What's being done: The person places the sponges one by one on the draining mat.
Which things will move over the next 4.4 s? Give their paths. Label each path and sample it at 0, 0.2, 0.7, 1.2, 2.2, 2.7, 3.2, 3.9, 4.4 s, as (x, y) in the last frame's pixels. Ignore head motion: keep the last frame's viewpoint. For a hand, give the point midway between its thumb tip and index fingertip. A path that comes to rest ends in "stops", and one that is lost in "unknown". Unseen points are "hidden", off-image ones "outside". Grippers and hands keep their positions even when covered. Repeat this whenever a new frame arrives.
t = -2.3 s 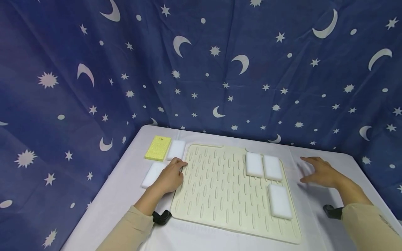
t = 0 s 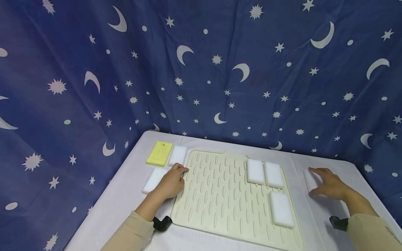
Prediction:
white rectangular sponge: (313, 182) (313, 182) (312, 180) (308, 178) (297, 179) (290, 181) (284, 185) (275, 191) (269, 193)
right hand: (309, 180) (308, 180) (306, 179) (302, 179) (289, 180) (284, 181) (277, 185) (268, 190) (262, 192)

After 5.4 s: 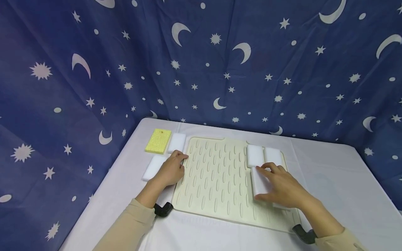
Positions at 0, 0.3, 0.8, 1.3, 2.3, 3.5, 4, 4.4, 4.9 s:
right hand: (255, 182) (254, 183) (253, 183) (252, 184) (251, 185) (261, 173) (267, 170) (272, 167) (278, 166)

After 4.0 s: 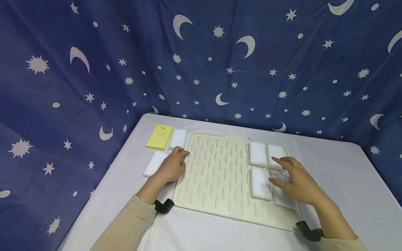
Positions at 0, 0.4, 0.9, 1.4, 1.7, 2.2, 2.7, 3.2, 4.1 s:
right hand: (270, 168) (275, 165) (281, 164) (285, 164) (289, 164) (292, 167) (291, 171) (289, 174) (288, 177)

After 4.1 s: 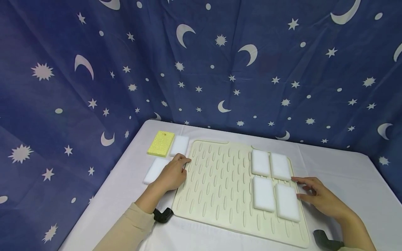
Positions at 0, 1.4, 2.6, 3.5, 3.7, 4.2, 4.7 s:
left hand: (187, 164) (187, 164) (188, 165) (187, 164) (185, 162) (178, 163) (170, 169)

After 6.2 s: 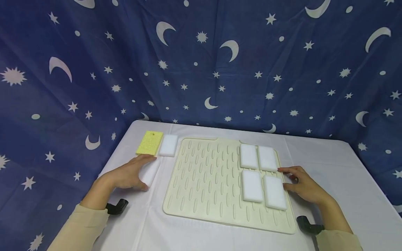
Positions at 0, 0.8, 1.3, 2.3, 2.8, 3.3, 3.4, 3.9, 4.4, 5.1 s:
white rectangular sponge: (148, 172) (149, 171) (152, 171) (159, 169) (163, 168) (167, 167) (167, 167) (169, 165) (173, 162) (181, 158)
left hand: (151, 173) (152, 172) (154, 171) (161, 169) (165, 167) (170, 166) unknown

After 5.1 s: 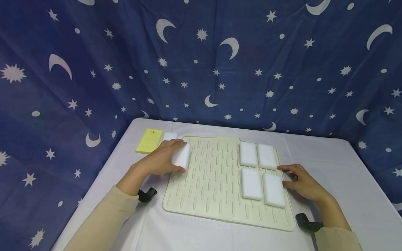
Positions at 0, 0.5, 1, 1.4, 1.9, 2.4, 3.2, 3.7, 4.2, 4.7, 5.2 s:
white rectangular sponge: (180, 156) (185, 154) (192, 153) (198, 153) (205, 150) (210, 150) (216, 149) (219, 150) (220, 150) stops
left hand: (185, 156) (190, 155) (197, 153) (203, 153) (210, 151) (215, 150) (221, 149) (223, 150) stops

